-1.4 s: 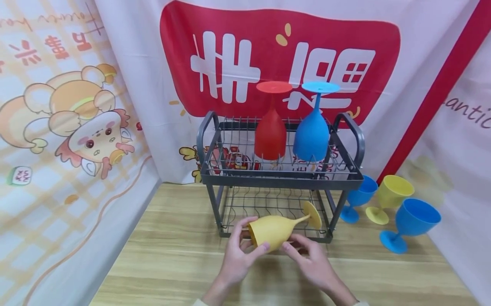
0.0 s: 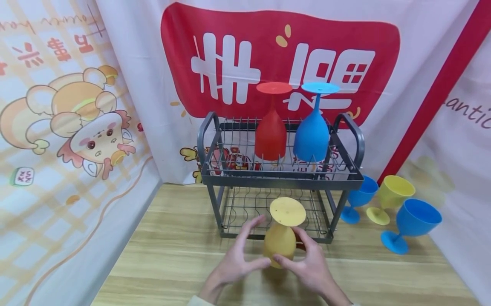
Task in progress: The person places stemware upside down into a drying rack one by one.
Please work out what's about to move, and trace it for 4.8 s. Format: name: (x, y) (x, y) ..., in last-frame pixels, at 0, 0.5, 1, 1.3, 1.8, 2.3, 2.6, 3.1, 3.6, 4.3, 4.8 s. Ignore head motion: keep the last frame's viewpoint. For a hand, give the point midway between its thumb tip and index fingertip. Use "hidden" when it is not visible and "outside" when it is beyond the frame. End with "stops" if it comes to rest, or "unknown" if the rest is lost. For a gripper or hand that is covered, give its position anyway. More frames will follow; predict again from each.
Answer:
yellow plastic goblet: (281, 236) (322, 240) (366, 228) (385, 205) (411, 157) (358, 136) (321, 136) (263, 130) (231, 121) (225, 123) (233, 129)
left hand: (261, 232) (194, 174) (202, 150) stops
right hand: (276, 239) (316, 239) (359, 227) (379, 205) (402, 158) (351, 139) (315, 136) (258, 133) (227, 125) (222, 132) (229, 137)

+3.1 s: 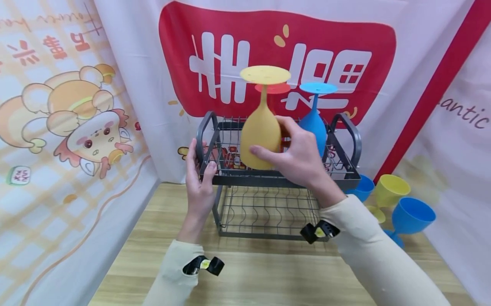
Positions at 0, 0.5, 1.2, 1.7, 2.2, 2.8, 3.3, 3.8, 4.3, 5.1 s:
yellow plastic goblet: (262, 129) (231, 120) (224, 122) (232, 129) stops
right hand: (257, 133) (226, 125) (221, 131) (228, 136) (229, 136) (238, 120) (287, 137) (357, 147) (394, 162) (421, 194)

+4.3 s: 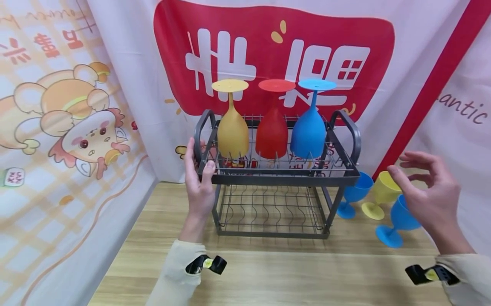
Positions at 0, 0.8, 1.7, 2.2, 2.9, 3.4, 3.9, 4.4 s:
blue plastic goblet: (402, 218) (402, 218) (410, 216) (409, 216) (400, 215) (377, 223) (343, 225) (313, 223)
right hand: (393, 158) (421, 191) (412, 213) (406, 216) (398, 212) (374, 216) (337, 218) (308, 221)

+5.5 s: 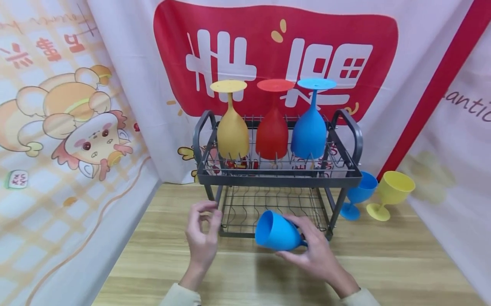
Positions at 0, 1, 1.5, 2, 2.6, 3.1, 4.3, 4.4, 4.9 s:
blue plastic goblet: (284, 235) (282, 235) (281, 228) (282, 232) (276, 236) (281, 239) (285, 238) (285, 237) (297, 215)
left hand: (215, 205) (270, 226) (259, 220) (267, 236) (272, 242) (235, 228) (218, 217) stops
right hand: (276, 234) (275, 235) (277, 249) (282, 242) (273, 240) (278, 240) (281, 237) (282, 236) (294, 215)

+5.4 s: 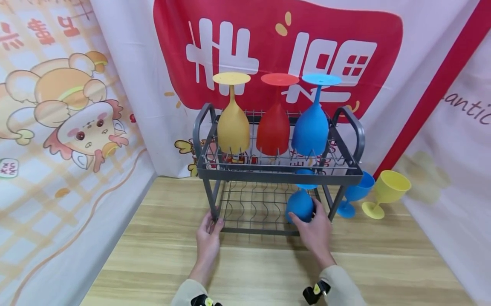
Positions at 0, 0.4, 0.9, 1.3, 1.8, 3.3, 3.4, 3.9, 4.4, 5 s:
blue plastic goblet: (301, 202) (301, 198) (301, 192) stops
blue plastic goblet: (358, 190) (358, 190) (358, 190) (358, 190) (358, 190) (358, 190) (358, 190) (358, 189) (355, 190) (360, 204)
right hand: (298, 203) (299, 198) (300, 191) (299, 190) (302, 192) (357, 200) (355, 198) (353, 191) (352, 189) (358, 203)

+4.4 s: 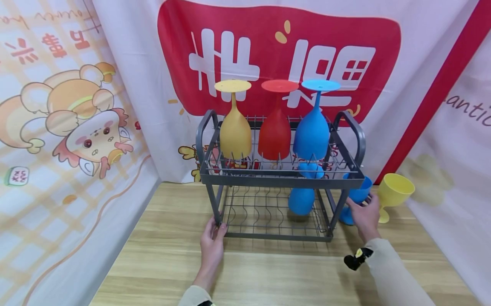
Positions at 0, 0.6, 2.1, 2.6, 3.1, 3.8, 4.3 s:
blue plastic goblet: (357, 193) (362, 208) (317, 233) (290, 235) (283, 237) (280, 235) (278, 235)
left hand: (218, 218) (219, 217) (219, 217) (219, 217) (219, 217) (249, 220) (264, 224)
right hand: (355, 192) (362, 207) (314, 230) (285, 234) (278, 237) (273, 236) (272, 238)

